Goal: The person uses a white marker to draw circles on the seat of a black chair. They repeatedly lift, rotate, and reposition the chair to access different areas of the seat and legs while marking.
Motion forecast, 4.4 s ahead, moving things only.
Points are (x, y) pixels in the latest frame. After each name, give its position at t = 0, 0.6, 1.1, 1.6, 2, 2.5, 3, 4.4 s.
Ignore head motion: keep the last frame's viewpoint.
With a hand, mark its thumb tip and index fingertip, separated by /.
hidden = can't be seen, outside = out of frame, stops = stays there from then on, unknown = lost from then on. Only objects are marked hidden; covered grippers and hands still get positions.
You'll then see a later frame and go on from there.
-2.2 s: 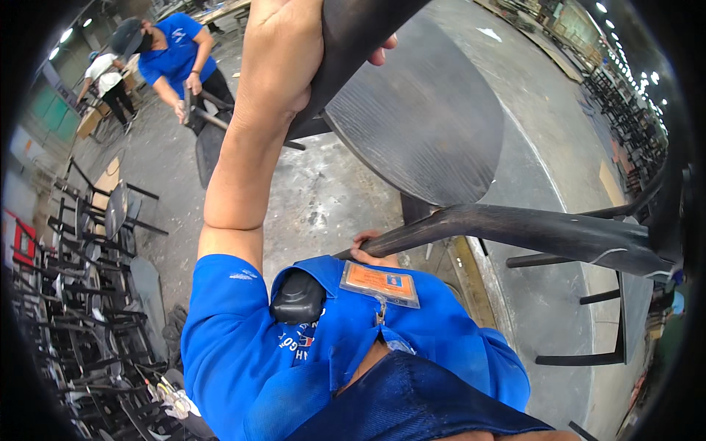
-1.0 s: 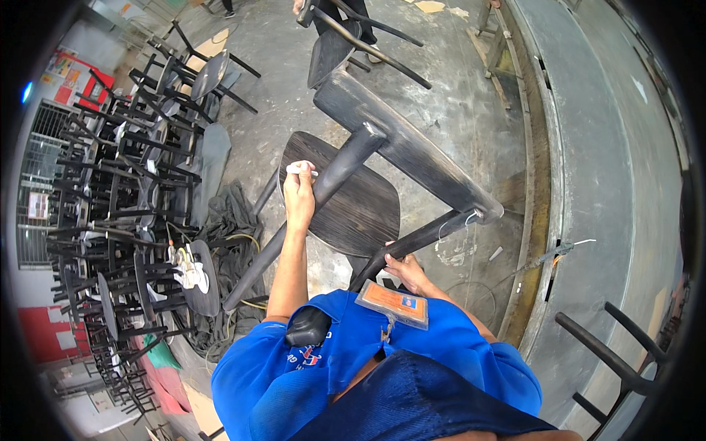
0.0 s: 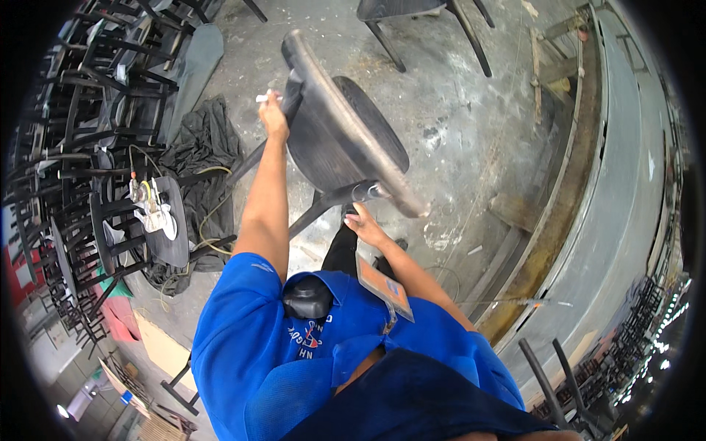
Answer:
black wooden chair: (342, 143) (302, 165) (279, 203) (267, 216) (267, 216) (267, 216) (267, 216) hidden
white chalk marker: (266, 98) (180, 168) (163, 269) (292, 230) (352, 243) (330, 273) (324, 249) (475, 390)
left hand: (267, 94)/(278, 97) (177, 160)/(194, 151) (161, 262)/(170, 258) (293, 236)/(291, 229) (353, 247)/(352, 240) (333, 274)/(328, 271) (330, 252)/(330, 243) (491, 361)/(507, 349)
right hand: (343, 221)/(349, 199) (308, 243)/(289, 220) (435, 227)/(440, 217) (386, 233)/(383, 218) (460, 302)/(465, 295) (460, 360)/(465, 354) (408, 305)/(413, 294) (477, 391)/(477, 387)

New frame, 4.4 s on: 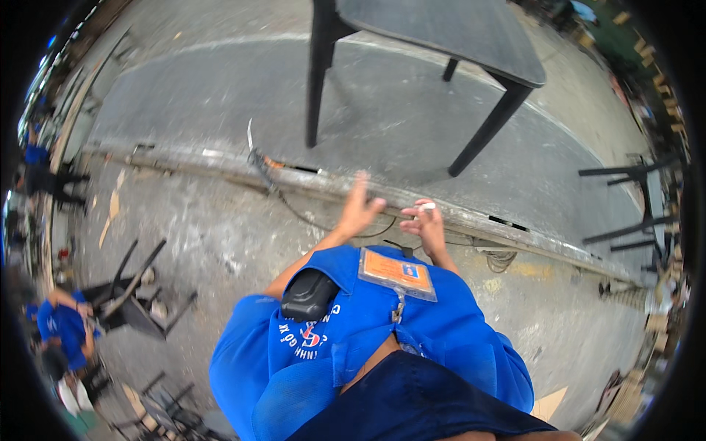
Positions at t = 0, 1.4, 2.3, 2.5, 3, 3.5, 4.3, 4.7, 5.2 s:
black wooden chair: (436, 31) (413, 93) (413, 104) (412, 100) (395, 77) (390, 59) (382, 40) (397, 72) (359, 88)
white chalk marker: (427, 206) (572, 122) (557, 135) (553, 136) (547, 107) (533, 78) (520, 66) (531, 68) (539, 107)
air blow gun with hose: (260, 163) (238, 237) (308, 88) (296, 113) (268, 177) (115, 417) (186, 308) (244, 225) (236, 150)
left hand: (373, 202)/(356, 177) (227, 228)/(214, 191) (316, 111)/(287, 58) outside (288, 197)/(254, 155) (123, 380)/(104, 369) (211, 318)/(173, 286) (257, 244)/(247, 225) (244, 149)/(240, 152)
right hand: (426, 206)/(424, 202) (562, 121)/(568, 118) (550, 144)/(556, 141) (546, 145)/(554, 144) (541, 116)/(546, 116) (526, 93)/(534, 86) (512, 81)/(519, 75) (517, 81)/(527, 78) (528, 103)/(532, 103)

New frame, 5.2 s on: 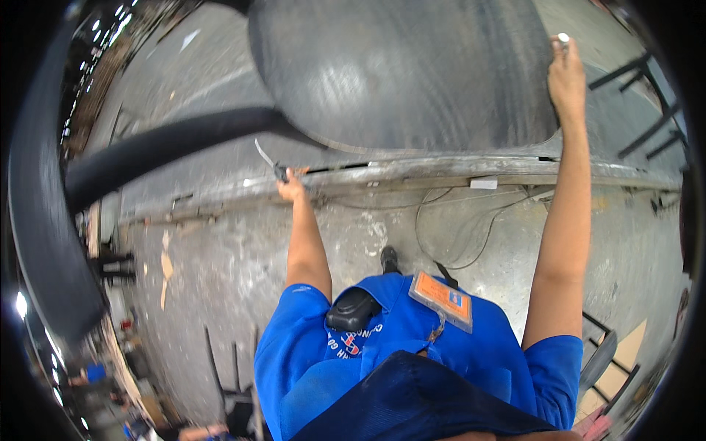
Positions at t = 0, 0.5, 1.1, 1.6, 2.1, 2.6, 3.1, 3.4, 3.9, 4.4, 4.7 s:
black wooden chair: (403, 66) (391, 63) (387, 96) (383, 78) (382, 58) (379, 71) (377, 72) (377, 77) (369, 68) (359, 50) (352, 62)
white chalk marker: (564, 40) (560, 51) (562, 151) (563, 114) (546, 82) (547, 122) (542, 78) (536, 67) (538, 94) (529, 78) (531, 127)
air blow gun with hose: (281, 173) (298, 167) hidden hidden hidden hidden hidden hidden hidden hidden hidden
left hand: (289, 169)/(286, 174) (257, 169)/(240, 167) (179, 267)/(169, 265) (230, 193)/(186, 243) (296, 6)/outside outside outside (369, 39)/(337, 0) outside (417, 100)/(412, 43) (361, 4)/outside
right hand: (555, 38)/(556, 38) (552, 50)/(554, 48) (558, 143)/(558, 131) (556, 108)/(553, 102) (544, 78)/(543, 75) (542, 115)/(541, 109) (536, 77)/(534, 76) (531, 67)/(530, 66) (532, 86)/(529, 84) (526, 78)/(524, 71) (524, 119)/(523, 104)

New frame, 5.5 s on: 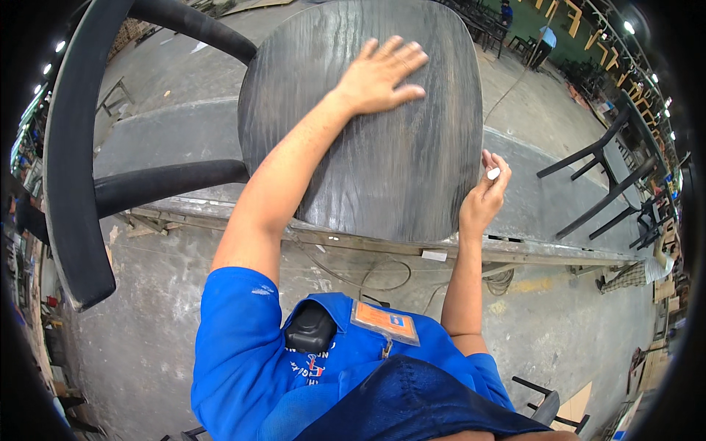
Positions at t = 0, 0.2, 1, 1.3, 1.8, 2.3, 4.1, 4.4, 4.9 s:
black wooden chair: (362, 121) (365, 116) (361, 124) (351, 126) (348, 126) (353, 113) (327, 108) (320, 116) (304, 127)
white chalk marker: (493, 173) (494, 169) (487, 207) (485, 183) (486, 166) (451, 170) (31, 282) (33, 281) (32, 259)
left hand: (418, 93)/(421, 54) (385, 60)/(372, 26) (349, 37)/(329, 4) (433, 94)/(430, 55) (354, 74)/(349, 42) (375, 106)/(383, 74) unknown
right hand: (491, 169)/(494, 155) (488, 168)/(492, 149) (482, 203)/(485, 184) (480, 174)/(482, 157) (481, 157)/(484, 143) (440, 167)/(444, 144) (360, 164)/(358, 118) (306, 81)/(303, 41) (321, 62)/(322, 23)

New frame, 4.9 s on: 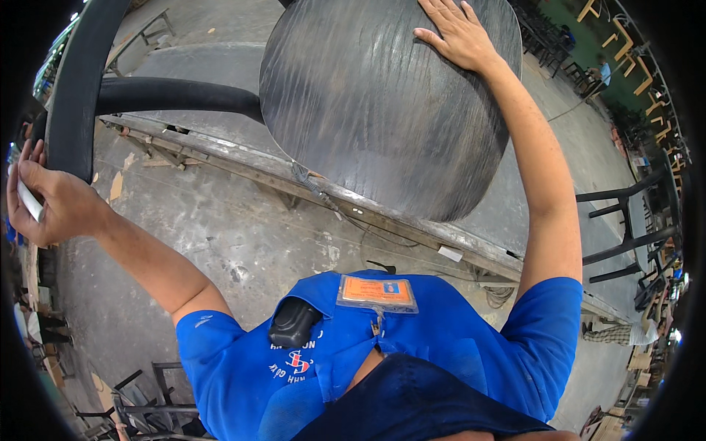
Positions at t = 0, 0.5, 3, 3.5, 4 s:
black wooden chair: (386, 99) (385, 92) (369, 79) (369, 63) (370, 62)
white chalk marker: (29, 200) (29, 197) hidden hidden (84, 81)
right hand: (413, 36)/outside (425, 91)/(421, 46) (422, 28)/(438, 5) (405, 96)/(409, 59) (444, 90)/(455, 82)

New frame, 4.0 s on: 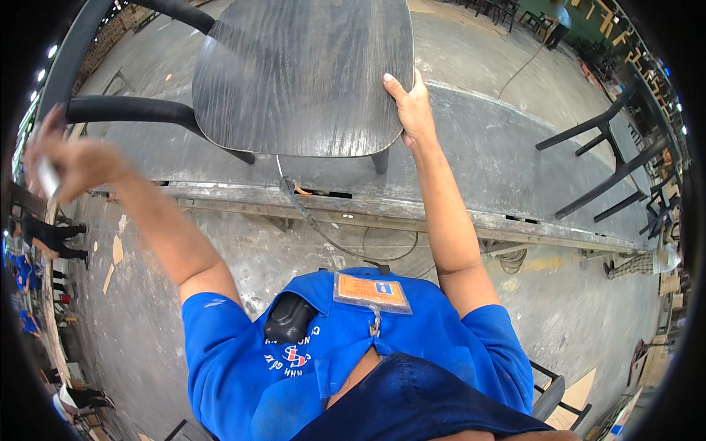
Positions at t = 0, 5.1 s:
black wooden chair: (307, 72) (251, 91)
right hand: (384, 76)/(396, 64) (249, 140)/(237, 95)

